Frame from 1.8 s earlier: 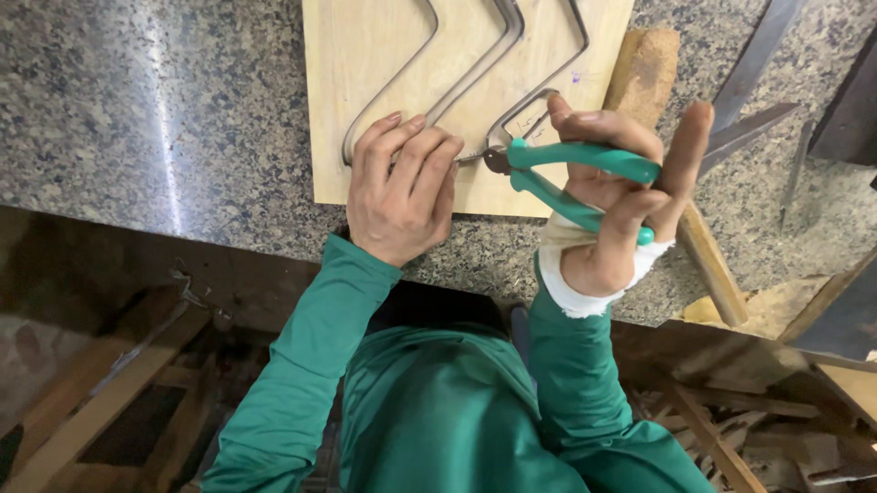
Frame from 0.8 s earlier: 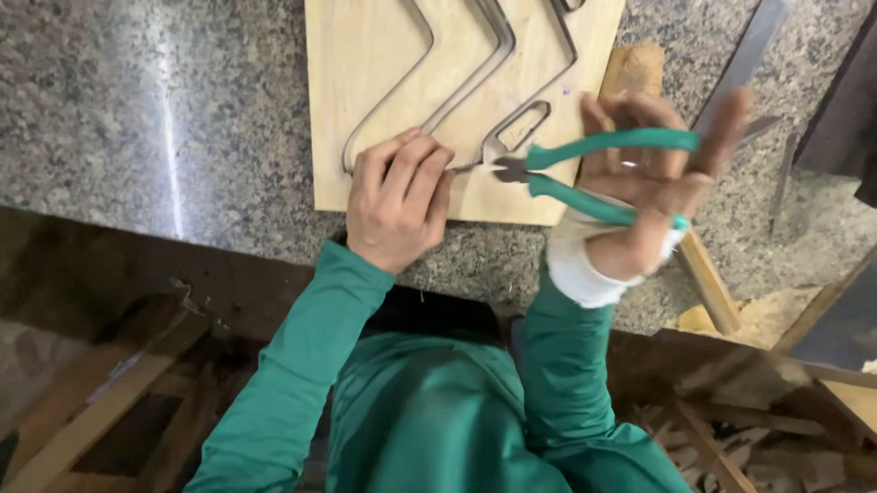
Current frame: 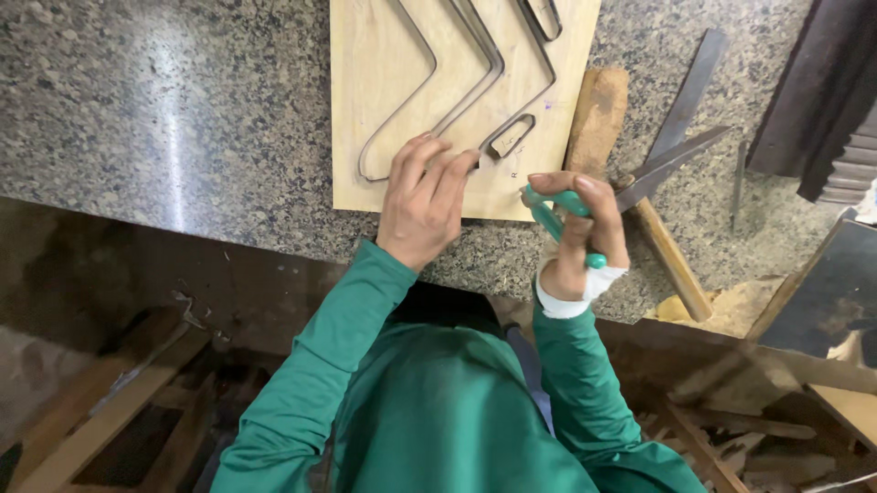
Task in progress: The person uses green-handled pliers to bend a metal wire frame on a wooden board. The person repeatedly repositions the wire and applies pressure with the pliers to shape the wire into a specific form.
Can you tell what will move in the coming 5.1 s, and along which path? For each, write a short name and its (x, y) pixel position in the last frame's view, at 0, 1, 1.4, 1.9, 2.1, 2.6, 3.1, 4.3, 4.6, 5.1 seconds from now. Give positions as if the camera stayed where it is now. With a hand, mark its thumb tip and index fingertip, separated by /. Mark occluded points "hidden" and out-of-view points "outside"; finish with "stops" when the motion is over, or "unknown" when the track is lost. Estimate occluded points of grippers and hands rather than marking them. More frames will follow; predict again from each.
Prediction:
green-handled pliers: (560, 218) (608, 327) (600, 344) (603, 347) (596, 324) (556, 265) (535, 308) (599, 319) (625, 304) (590, 197)
wooden board with metal wire frames: (459, 66) (459, 66) (459, 66) (459, 66) (459, 66) (497, 99) (491, 89) (418, 50) (424, 56) outside
left hand: (458, 179)/(470, 147) (439, 248)/(444, 217) (444, 212)/(463, 178) (419, 194)/(435, 154) (384, 184)/(390, 145) (431, 249)/(435, 211) (325, 196)/(312, 163) (371, 200)/(348, 158) (382, 204)/(357, 165) (451, 132)/(461, 94)
right hand: (583, 222)/(584, 181) (640, 318)/(619, 284) (632, 337)/(612, 302) (637, 340)/(617, 306) (616, 307)/(597, 283) (549, 246)/(557, 228) (514, 295)/(508, 267) (567, 292)/(595, 294) (613, 291)/(684, 276) (666, 213)/(675, 175)

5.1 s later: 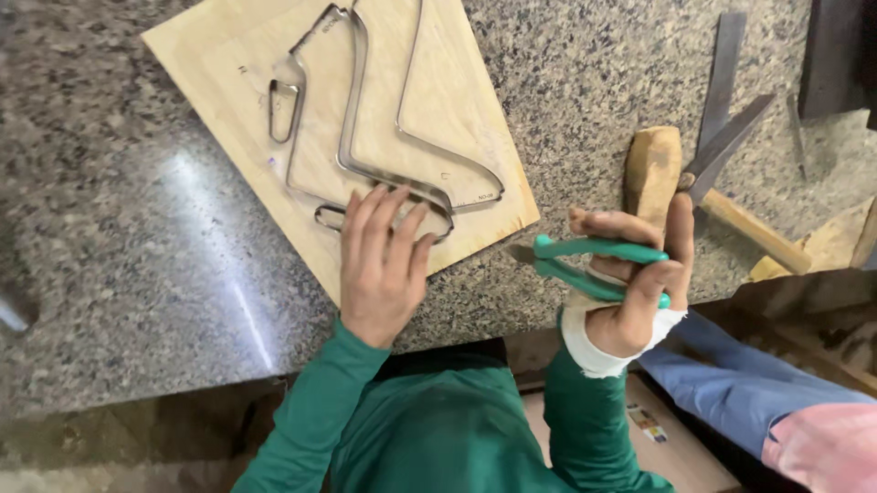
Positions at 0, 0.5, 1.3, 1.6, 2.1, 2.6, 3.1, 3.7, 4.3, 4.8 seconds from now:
green-handled pliers: (586, 266) (541, 243) (530, 238) (527, 236) (521, 236) (517, 235) (514, 232) (498, 185) (506, 151) (547, 224)
left hand: (425, 237)/(417, 206) (450, 219)/(449, 184) (468, 230)/(451, 190) (464, 229)/(449, 192) (460, 228)/(447, 192) (459, 225)/(445, 193) (459, 224)/(447, 193) (464, 227)/(448, 192) (465, 235)/(448, 201) (465, 230)/(454, 194)
right hand: (674, 273)/(677, 210) (614, 266)/(608, 212) (620, 260)/(623, 204) (608, 262)/(619, 208) (600, 261)/(629, 207) (595, 256)/(630, 204) (585, 256)/(621, 204) (569, 109)/(535, 162) (551, 45)/(530, 85) (591, 192)/(570, 184)

